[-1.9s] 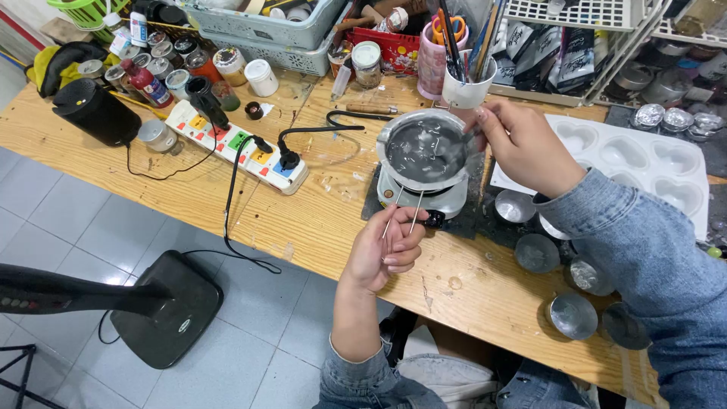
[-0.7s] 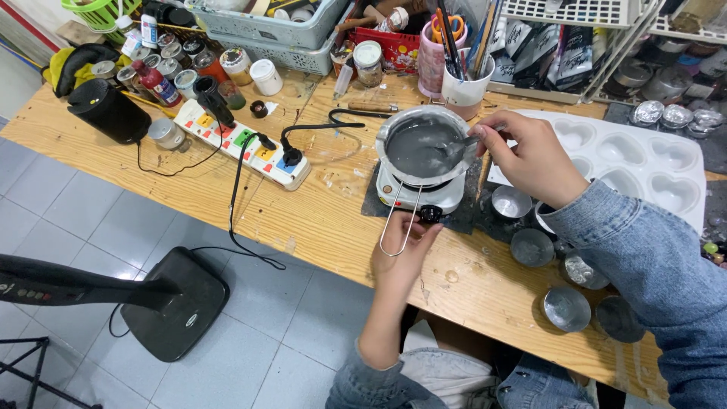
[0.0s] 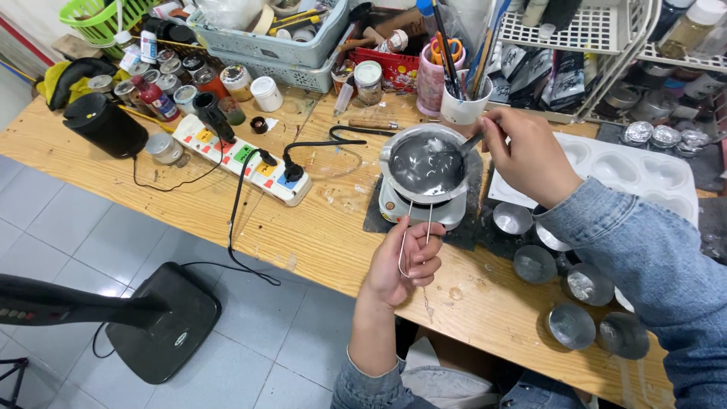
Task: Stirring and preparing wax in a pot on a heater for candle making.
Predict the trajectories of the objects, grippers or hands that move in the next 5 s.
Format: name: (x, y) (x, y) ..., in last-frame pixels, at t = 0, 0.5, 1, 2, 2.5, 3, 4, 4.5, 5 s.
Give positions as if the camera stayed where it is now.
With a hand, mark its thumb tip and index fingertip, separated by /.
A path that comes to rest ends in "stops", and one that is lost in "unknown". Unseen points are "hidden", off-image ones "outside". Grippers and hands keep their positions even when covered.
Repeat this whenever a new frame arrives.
metal spoon: (468, 145) (464, 146) (455, 143) (472, 148) (476, 157) (472, 152) (419, 117) (409, 170) (441, 129)
left hand: (404, 216)/(440, 233) (415, 235)/(426, 219) (411, 236)/(389, 206) (402, 210)/(385, 196) (409, 205)/(388, 195) (410, 209)/(390, 194) (407, 214)/(392, 194) (393, 213)/(383, 189) (390, 211)/(384, 185)
right hand: (484, 123)/(482, 125) (482, 130)/(474, 134) (472, 133)/(464, 132) (487, 143)/(477, 147) (495, 141)/(487, 145) (487, 128)/(485, 135) (418, 96)/(426, 93) (420, 169)/(411, 165) (478, 122)/(453, 118)

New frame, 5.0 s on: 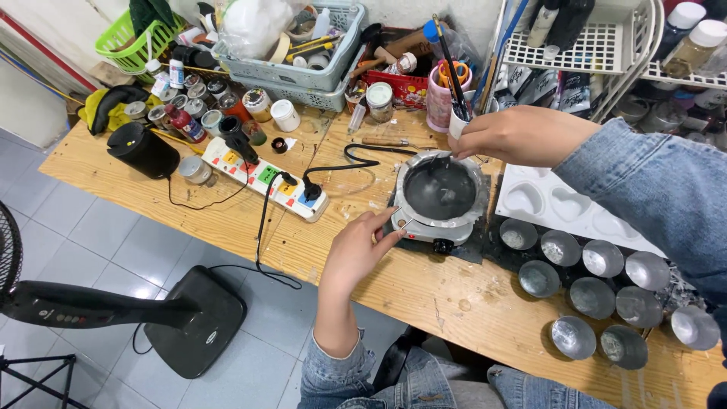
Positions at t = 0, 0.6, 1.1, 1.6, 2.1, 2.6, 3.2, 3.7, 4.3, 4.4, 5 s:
metal spoon: (448, 161) (472, 185) (464, 188) (453, 179) (454, 179) (460, 184) (468, 188) (459, 172) (464, 188) (462, 186) (462, 177)
left hand: (401, 234)/(395, 209) (408, 237)/(397, 214) (414, 243)/(400, 223) (412, 243)/(397, 218) (412, 242)/(397, 220) (414, 243)/(395, 224) (417, 247)/(402, 228) stops
right hand: (481, 156)/(458, 152) (493, 186)/(492, 173) (477, 169)/(474, 180) (470, 178)/(461, 176) (470, 173)/(464, 175) (475, 167)/(471, 171) (489, 165)/(478, 180) (486, 179)/(486, 173) (496, 164)/(482, 178) (502, 160)/(488, 174) (477, 199)/(478, 188)

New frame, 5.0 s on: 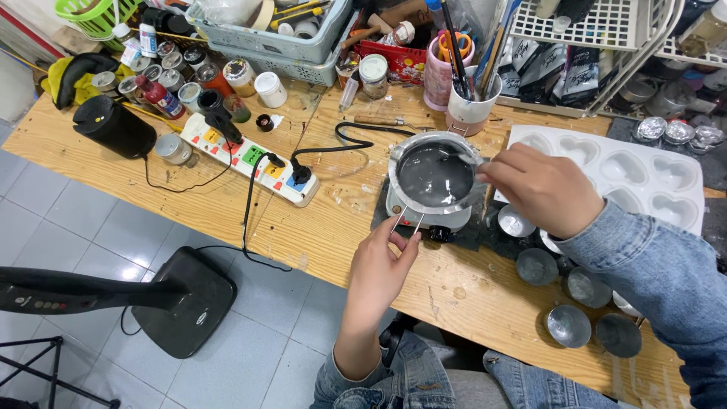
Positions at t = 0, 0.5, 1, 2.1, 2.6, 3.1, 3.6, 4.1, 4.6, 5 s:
metal spoon: (468, 160) (460, 177) (456, 178) (473, 154) (469, 179) (476, 175) (476, 158) (462, 142) (424, 152) (446, 162)
left hand: (420, 238)/(402, 216) (421, 237)/(401, 215) (420, 238)/(402, 216) (421, 238)/(402, 214) (421, 238)/(402, 215) (422, 238)/(403, 214) (421, 238)/(404, 215) (431, 241)/(410, 217) (422, 241)/(408, 213) (400, 224)/(391, 200)
right hand: (485, 185)/(485, 173) (499, 158)/(482, 168) (504, 165)/(489, 171) (503, 162)/(499, 158) (500, 165)/(486, 172) (495, 165)/(487, 170) (499, 163)/(504, 160) (461, 115)/(476, 125) (422, 139)/(433, 135) (464, 159)/(467, 153)

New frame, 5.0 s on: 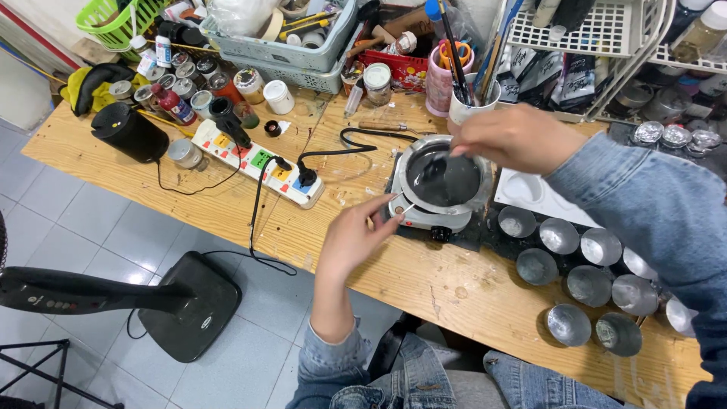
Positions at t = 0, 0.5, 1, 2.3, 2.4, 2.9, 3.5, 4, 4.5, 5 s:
metal spoon: (445, 159) (471, 179) (457, 175) (426, 179) (434, 189) (466, 159) (474, 167) (476, 191) (482, 172) (480, 181)
left hand: (401, 220)/(393, 197) (397, 216)/(388, 196) (404, 219)/(395, 198) (380, 191)/(384, 169) (381, 192)/(384, 170) (387, 205)/(385, 181) (391, 212)/(385, 190) (414, 233)/(398, 216) (466, 259)/(474, 250) (495, 264)/(501, 253)
right hand: (462, 156)/(465, 151) (479, 175)/(491, 168) (487, 143)/(481, 160) (452, 183)/(437, 179) (454, 193)/(444, 191) (494, 152)/(476, 151) (502, 161)/(510, 152) (495, 172)/(493, 179) (504, 169)/(504, 162) (512, 157)/(501, 167)

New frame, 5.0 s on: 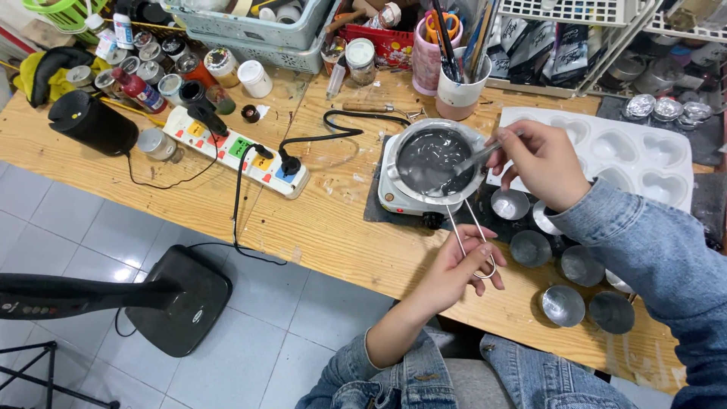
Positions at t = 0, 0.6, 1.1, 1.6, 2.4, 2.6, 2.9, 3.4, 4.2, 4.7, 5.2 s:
metal spoon: (468, 162) (464, 146) (452, 139) (452, 154) (448, 133) (458, 156) (442, 139) (454, 144) (449, 141) (450, 163) (449, 155)
left hand: (486, 248)/(492, 236) (500, 243)/(506, 238) (474, 218)/(496, 234) (467, 211)/(476, 238) (466, 209)/(479, 233) (471, 207)/(483, 231) (472, 206)/(486, 231) (469, 209)/(484, 232) (470, 212)/(484, 235) (465, 213)/(479, 236) (440, 226)/(449, 231)
right hand: (501, 135)/(490, 146) (488, 154)/(486, 147) (480, 150)/(470, 140) (473, 150)/(476, 137) (477, 131)/(474, 119) (481, 145)/(488, 142) (469, 143)/(464, 137) (485, 143)/(486, 132) (472, 149)/(471, 140) (497, 141)/(482, 152) (474, 162)/(467, 155)

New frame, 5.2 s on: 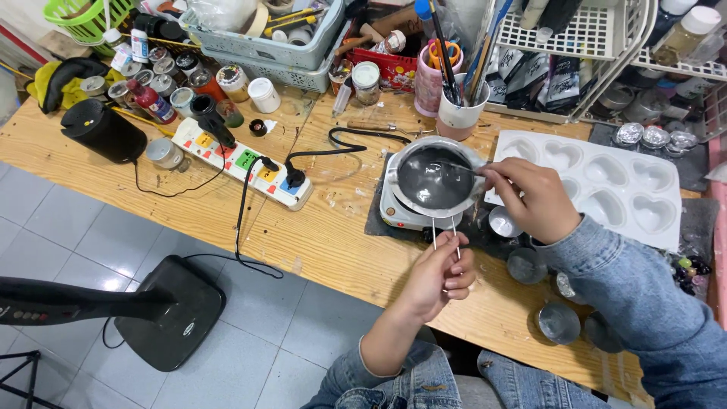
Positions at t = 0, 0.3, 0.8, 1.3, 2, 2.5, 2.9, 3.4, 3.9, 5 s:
metal spoon: (466, 169) (462, 181) (470, 164) (464, 184) (457, 193) (456, 197) (458, 185) (458, 181) (462, 177) (477, 197)
left hand: (454, 238)/(462, 243) (449, 236)/(455, 244) (442, 237)/(451, 238) stops
right hand: (490, 176)/(482, 170) (505, 163)/(489, 171) (496, 177)/(489, 167) (505, 170)/(489, 176) (499, 204)/(486, 200) (495, 213)/(485, 208) (516, 178)/(496, 183) (520, 175)/(500, 179) (526, 172)/(507, 175) (546, 191)/(525, 196)

